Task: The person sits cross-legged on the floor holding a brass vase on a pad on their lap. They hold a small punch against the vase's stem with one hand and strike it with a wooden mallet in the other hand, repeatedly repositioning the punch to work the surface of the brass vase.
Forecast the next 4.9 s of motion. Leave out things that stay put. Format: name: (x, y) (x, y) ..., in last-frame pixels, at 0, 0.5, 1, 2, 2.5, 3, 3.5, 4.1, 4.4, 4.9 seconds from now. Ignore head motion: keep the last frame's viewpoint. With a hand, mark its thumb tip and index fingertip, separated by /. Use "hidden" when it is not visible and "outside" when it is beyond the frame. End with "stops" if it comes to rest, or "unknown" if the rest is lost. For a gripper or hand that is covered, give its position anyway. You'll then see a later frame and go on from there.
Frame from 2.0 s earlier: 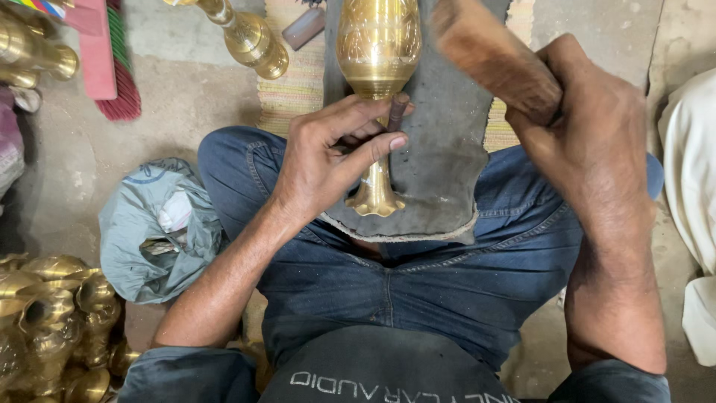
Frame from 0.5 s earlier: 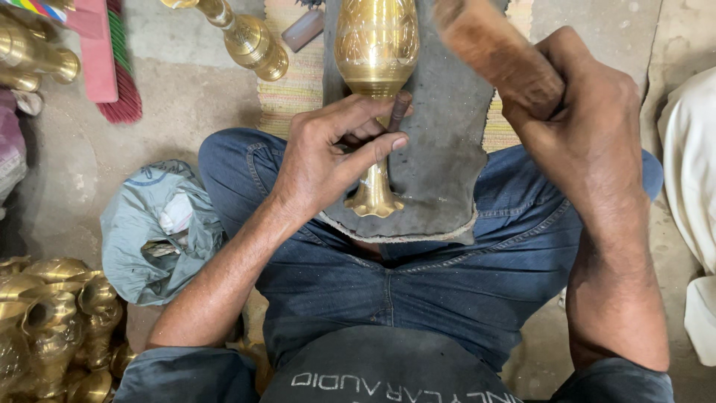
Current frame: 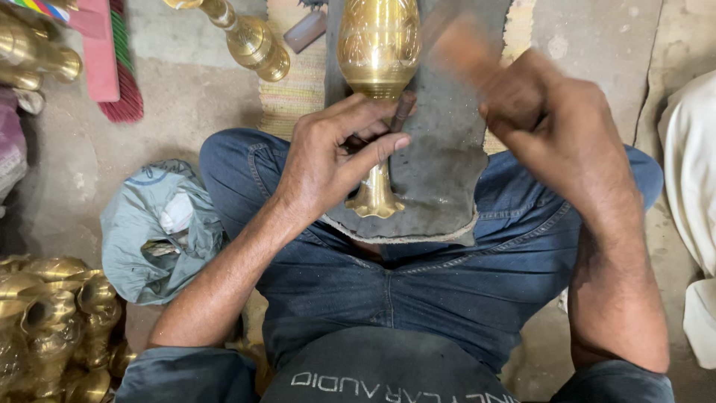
wooden mallet stick: (492, 73) (496, 67) (476, 99) (455, 145) (389, 251) (395, 252) (498, 102) (473, 77) (484, 61) (466, 102)
small dark metal punch: (401, 115) (400, 115) (398, 119) (379, 118) (343, 134) (378, 131) (400, 140) (396, 138) stops
left hand: (401, 145)/(399, 109) (401, 147)/(403, 105) (402, 145)/(397, 113) (385, 130)/(386, 105) (361, 155)/(353, 123) (393, 160)/(386, 126) (404, 166)/(396, 127) (403, 161)/(389, 135) stops
right hand: (488, 121)/(508, 86) (485, 109)/(519, 87) (499, 127)/(514, 96) (467, 157)/(475, 133) (395, 232)/(377, 215) (404, 223)/(390, 206) (487, 133)/(520, 108) (498, 90)/(510, 59) (491, 91)/(522, 55) (497, 119)/(506, 80)

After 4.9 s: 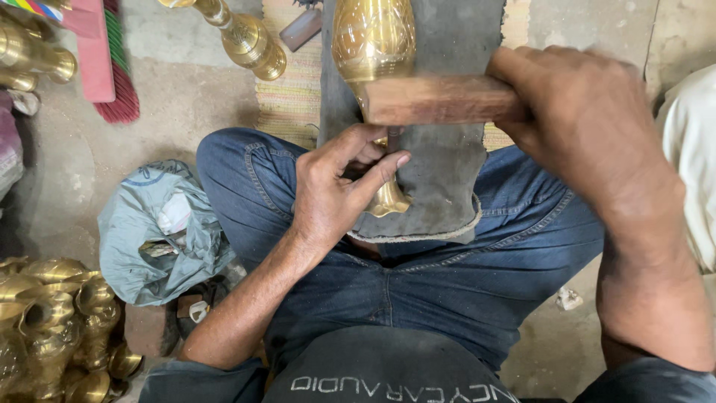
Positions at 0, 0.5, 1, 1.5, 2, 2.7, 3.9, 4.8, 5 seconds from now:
wooden mallet stick: (464, 98) (468, 96) (475, 76) (485, 55) (463, 98) (466, 99) (517, 30) (465, 99) (467, 85)
left hand: (399, 161)/(385, 133) (401, 160)/(386, 132) (400, 160)/(389, 131) (401, 160)/(390, 130) (400, 163)/(389, 135) (396, 162)/(386, 131) (397, 160)/(393, 122) stops
right hand: (495, 116)/(504, 76) (499, 107)/(514, 76) (494, 99)/(512, 61) (485, 107)/(508, 73) (493, 110)/(512, 82) (493, 108)/(504, 80) (504, 76)/(528, 76) (505, 123)/(514, 92) (499, 124)/(503, 88)

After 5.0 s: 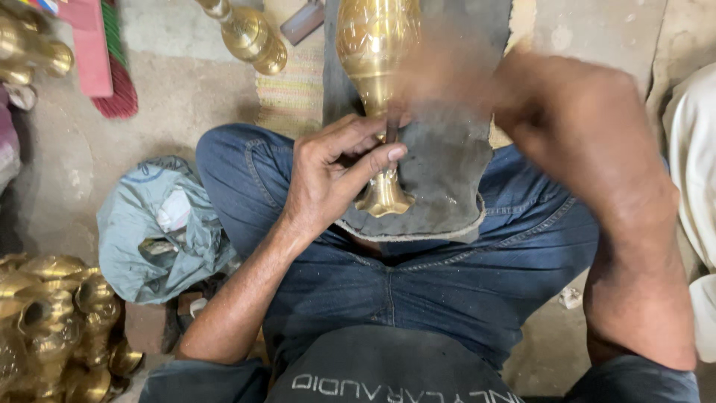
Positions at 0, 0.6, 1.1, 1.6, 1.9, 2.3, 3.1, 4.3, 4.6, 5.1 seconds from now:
wooden mallet stick: (470, 81) (482, 74) (521, 45) (593, 41) (517, 46) (474, 94) (476, 86) (467, 103) (410, 227) (441, 183)
small dark metal punch: (392, 127) (393, 125) (393, 125) (389, 127) (389, 127) (389, 132) (388, 129) (380, 134) (310, 110) (391, 123)
left hand: (399, 155)/(397, 116) (398, 157)/(400, 117) (398, 157)/(400, 118) (397, 159)/(397, 120) (396, 157)/(397, 120) (395, 156)/(398, 118) (393, 157)/(401, 123) (387, 156)/(391, 131) (325, 122)/(321, 93) (389, 139)/(387, 105)
right hand: (502, 121)/(507, 84) (504, 110)/(519, 81) (496, 106)/(538, 91) (537, 73)/(567, 73) (513, 104)/(531, 83) (509, 115)/(526, 79) (511, 127)/(524, 94) (505, 133)/(520, 100) (422, 243)/(426, 206) (445, 213)/(456, 177)

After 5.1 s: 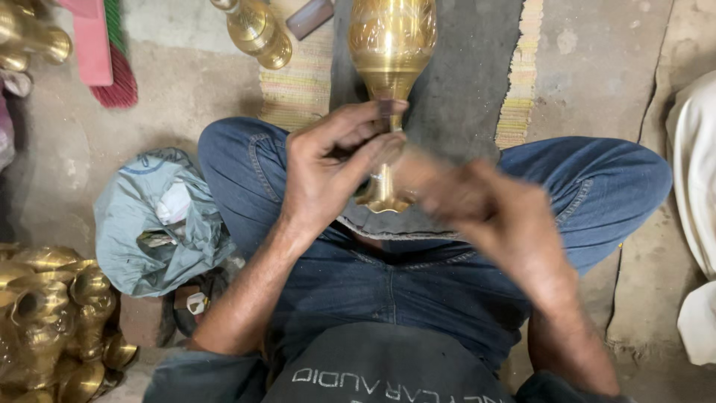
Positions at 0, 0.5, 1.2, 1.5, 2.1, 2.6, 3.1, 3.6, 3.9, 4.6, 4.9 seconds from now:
wooden mallet stick: (442, 182) (479, 89) (477, 102) (504, 73) (479, 106) (478, 102) (495, 86) (534, 70) (479, 111) (502, 91) (500, 87)
left hand: (393, 136)/(391, 102) (401, 152)/(396, 114) (400, 149)/(393, 113) (399, 148)/(393, 111) (399, 147)/(396, 112) (397, 148)/(394, 111) (396, 152)/(402, 111) stops
right hand: (445, 212)/(457, 177) (503, 133)/(512, 78) (504, 119)/(529, 99) (505, 118)/(520, 105) (496, 127)/(520, 102) (507, 120)/(526, 104) (497, 112)/(534, 100) (507, 131)/(519, 103) (513, 135)/(533, 107) (511, 121)/(553, 103) (525, 136)/(548, 111)

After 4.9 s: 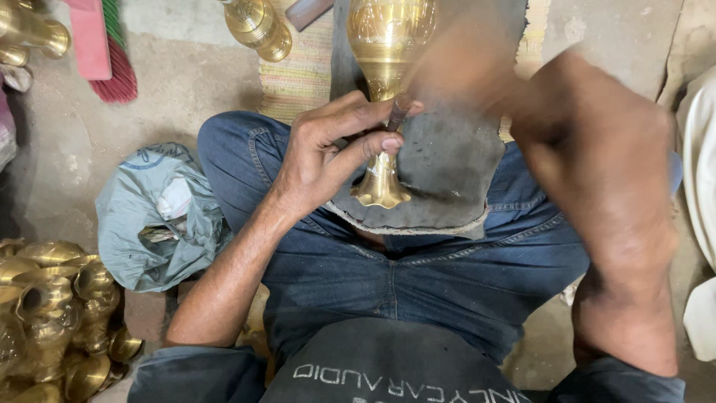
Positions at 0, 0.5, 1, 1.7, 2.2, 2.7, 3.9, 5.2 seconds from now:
wooden mallet stick: (503, 78) (491, 106) (516, 84) (400, 205) (493, 107) (460, 64) (463, 35) (468, 70)
small dark metal punch: (396, 116) (392, 126) (391, 120) (324, 106) (368, 113) (355, 125) (362, 116) (371, 128)
left hand: (393, 148)/(400, 106) (394, 145)/(399, 105) (391, 150)/(399, 111) (338, 120)/(330, 88) (386, 134)/(370, 95) (377, 141)/(351, 110) (383, 139)/(363, 105) (391, 138)/(375, 112)
right hand: (529, 129)/(553, 103) (531, 122)/(554, 98) (523, 119)/(562, 96) (412, 220)/(414, 185) (473, 155)/(500, 134) (493, 89)/(494, 32) (492, 72)/(504, 8) (509, 74)/(526, 38)

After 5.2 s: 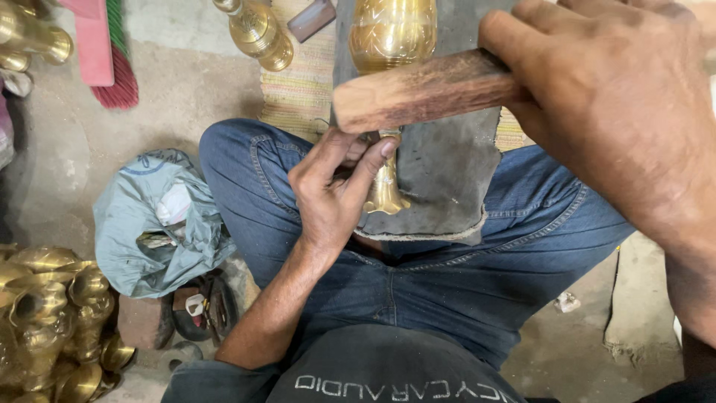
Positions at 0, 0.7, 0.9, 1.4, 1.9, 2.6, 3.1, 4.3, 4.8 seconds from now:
wooden mallet stick: (464, 82) (454, 54) (454, 65) (457, 40) (458, 77) (453, 68) (455, 39) (433, 194) (472, 77)
small dark metal punch: (369, 137) (373, 125) (373, 126) (373, 123) (376, 128) (379, 123) (377, 121) (372, 116) (387, 128)
right hand: (503, 86)/(520, 52) (503, 85)/(514, 47) (496, 81)/(513, 48) (500, 85)/(510, 45) (497, 85)/(510, 53) (494, 81)/(518, 57) (489, 84)/(508, 47) (422, 222)/(429, 183) (511, 101)/(513, 55)

